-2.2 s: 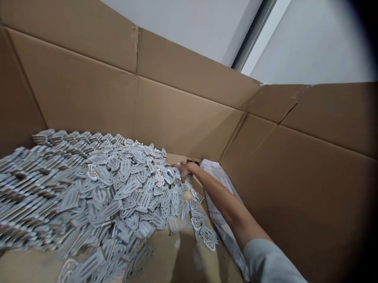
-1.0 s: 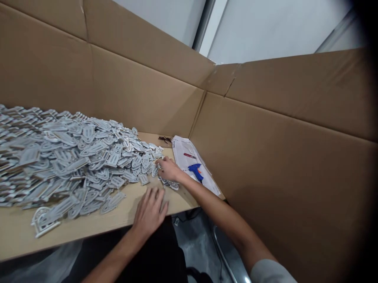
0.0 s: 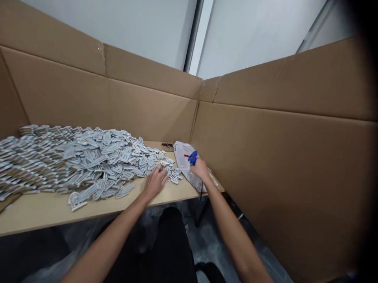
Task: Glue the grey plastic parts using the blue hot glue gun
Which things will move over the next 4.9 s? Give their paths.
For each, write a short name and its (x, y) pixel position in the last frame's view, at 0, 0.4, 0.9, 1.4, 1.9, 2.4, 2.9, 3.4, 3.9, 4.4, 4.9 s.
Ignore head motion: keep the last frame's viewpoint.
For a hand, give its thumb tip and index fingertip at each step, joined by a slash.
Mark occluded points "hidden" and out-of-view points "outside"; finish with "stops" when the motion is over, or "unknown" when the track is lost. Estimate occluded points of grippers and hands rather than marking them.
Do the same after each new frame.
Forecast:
blue hot glue gun: (193, 158) (176, 175) (167, 173) (165, 177) (175, 171) (179, 167) (175, 169) (169, 171) (169, 171) (182, 167) (171, 172)
grey arch-shaped plastic part: hidden hidden (157, 172) (155, 175) (156, 177) (158, 178) stops
left hand: (168, 176)/(168, 173) (165, 175)/(166, 172) (156, 175)/(155, 178) (155, 177)/(153, 179) (159, 178)/(155, 179) (160, 181)/(158, 177) (163, 184)/(159, 177) (163, 184)/(159, 178) (161, 183)/(157, 177) (159, 182)/(155, 179) (163, 183)/(157, 179)
right hand: (192, 168)/(191, 164) (172, 182)/(172, 178) (167, 184)/(167, 178) (165, 188)/(164, 181) (169, 178)/(171, 175) (171, 176)/(172, 173) (168, 177)/(170, 174) (166, 181)/(166, 178) (163, 179)/(166, 177) (177, 173)/(178, 171) (164, 179)/(168, 178)

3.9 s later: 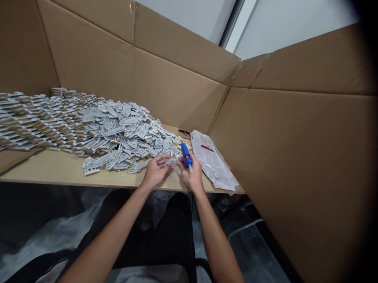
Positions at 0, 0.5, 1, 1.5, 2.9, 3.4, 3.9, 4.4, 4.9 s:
blue hot glue gun: (186, 155) (200, 154) (188, 156) (184, 156) (186, 163) (186, 163) (183, 166) (181, 164) (205, 153)
grey arch-shaped plastic part: (171, 162) (171, 163) (172, 163) (171, 163) (169, 163) (169, 162) (169, 163) (170, 163) (180, 168)
left hand: (175, 166)/(171, 159) (173, 165)/(169, 160) (177, 166)/(171, 160) (177, 167)/(171, 161) (173, 167)/(174, 164) (171, 167)/(174, 165) (171, 167)/(173, 167) (174, 166)/(171, 169) (182, 172)/(180, 179)
right hand: (178, 162)/(181, 161) (193, 159)/(195, 158) (179, 162)/(183, 162) (178, 163)/(181, 163) (182, 167)/(186, 174) (180, 167)/(188, 175) (177, 170)/(183, 174) (183, 168)/(184, 170) (197, 153)/(189, 155)

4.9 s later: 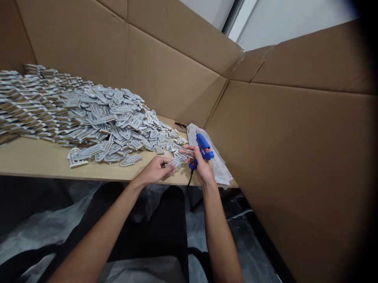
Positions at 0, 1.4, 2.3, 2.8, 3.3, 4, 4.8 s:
blue hot glue gun: (203, 147) (199, 155) (188, 159) (187, 159) (183, 161) (179, 155) (196, 151)
grey arch-shaped plastic part: (176, 162) (168, 157) (167, 159) (167, 159) (166, 159) (165, 159) (175, 170)
left hand: (179, 166)/(176, 172) (172, 156)/(166, 156) (171, 158)/(166, 156) (170, 158)/(166, 157) (169, 158)/(166, 158) (169, 156)/(166, 157) (180, 169)/(176, 172)
right hand: (195, 147)/(186, 149) (194, 158)/(191, 166) (181, 165)/(185, 168) (180, 165)/(186, 168) (175, 167)/(182, 171) (177, 161)/(180, 162) (189, 151)/(184, 158)

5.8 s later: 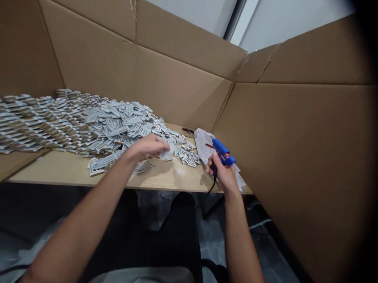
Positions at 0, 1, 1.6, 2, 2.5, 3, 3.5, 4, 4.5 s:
blue hot glue gun: (223, 153) (198, 161) (198, 158) (205, 159) (209, 157) (208, 156) (205, 157) (202, 157) (198, 160)
grey arch-shaped plastic part: hidden hidden hidden hidden hidden (191, 157) (192, 159) (192, 160) (176, 157)
left hand: (169, 148)/(167, 150) (179, 171)/(177, 172) (188, 163)/(186, 163) (186, 159)/(185, 157) (186, 158)/(187, 162) (195, 161)/(191, 159) (196, 163)/(194, 165) (196, 162)/(193, 163) (181, 162)/(177, 158)
right hand: (213, 153)/(209, 164) (193, 168)/(196, 166) (188, 165)/(193, 163) (199, 161)/(199, 163) (202, 158)/(201, 162) (198, 160)/(201, 159) (197, 161)/(200, 161) (195, 161)/(201, 160) unknown

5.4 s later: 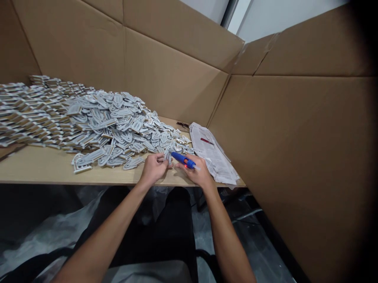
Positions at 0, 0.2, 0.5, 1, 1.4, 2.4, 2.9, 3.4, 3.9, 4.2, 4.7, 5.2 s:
blue hot glue gun: (184, 160) (184, 160) (184, 160) (178, 161) (204, 149) (197, 151) (192, 158) (186, 160) (185, 162) (183, 165) (201, 150) (197, 152)
grey arch-shaped plastic part: (168, 159) (169, 159) (168, 159) (167, 156) (176, 164) (172, 161) (166, 162) (166, 162) (166, 163) (166, 160) (176, 169) (180, 176)
left hand: (171, 162)/(168, 163) (170, 162)/(169, 164) (171, 162)/(171, 163) (171, 159)/(166, 160) (178, 164)/(174, 166) (174, 159)/(172, 159) (169, 158)/(167, 159) (171, 158)/(169, 158) (170, 159)/(170, 160) (173, 160)/(170, 163) (181, 167)/(180, 169) (187, 177)/(180, 180)
right hand: (177, 165)/(184, 166) (177, 165)/(184, 166) (177, 165)/(184, 167) (178, 165)/(180, 166) (199, 146)/(190, 151) (190, 149)/(187, 156) (189, 163)/(188, 171) (182, 166)/(183, 171) (181, 167)/(181, 171) (176, 173)/(185, 176) (192, 148)/(186, 157) (191, 154)/(190, 161)

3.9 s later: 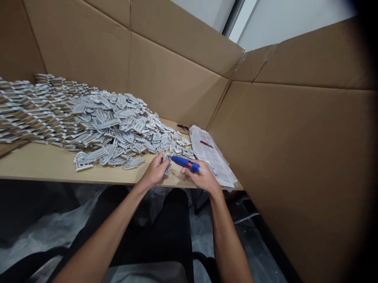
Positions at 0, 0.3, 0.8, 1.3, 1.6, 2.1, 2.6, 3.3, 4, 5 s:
blue hot glue gun: (185, 164) (183, 167) (201, 152) (197, 154) (202, 155) (207, 152) (189, 160) (208, 153) (191, 156) (186, 157)
grey arch-shaped plastic part: (167, 164) (167, 161) (176, 170) (179, 177) (180, 176) (127, 79) hidden hidden hidden hidden
grey arch-shaped plastic part: hidden hidden hidden hidden hidden hidden hidden (185, 157) (177, 162) (176, 162)
left hand: (171, 160)/(170, 161) (173, 161)/(171, 164) (182, 168)/(180, 170) (186, 178)/(179, 181) (186, 175)/(182, 178) (138, 93)/(138, 99) (182, 156)/(177, 161) (183, 157)/(180, 161) (181, 169)/(182, 159) (184, 163)/(182, 160)
right hand: (181, 168)/(181, 172) (176, 174)/(185, 177) (193, 150)/(186, 158) (191, 156)/(190, 163) (199, 157)/(194, 167) (199, 155)/(199, 162) (184, 172)/(187, 167) (197, 156)/(198, 159) (184, 166)/(185, 158) (186, 162)/(186, 160)

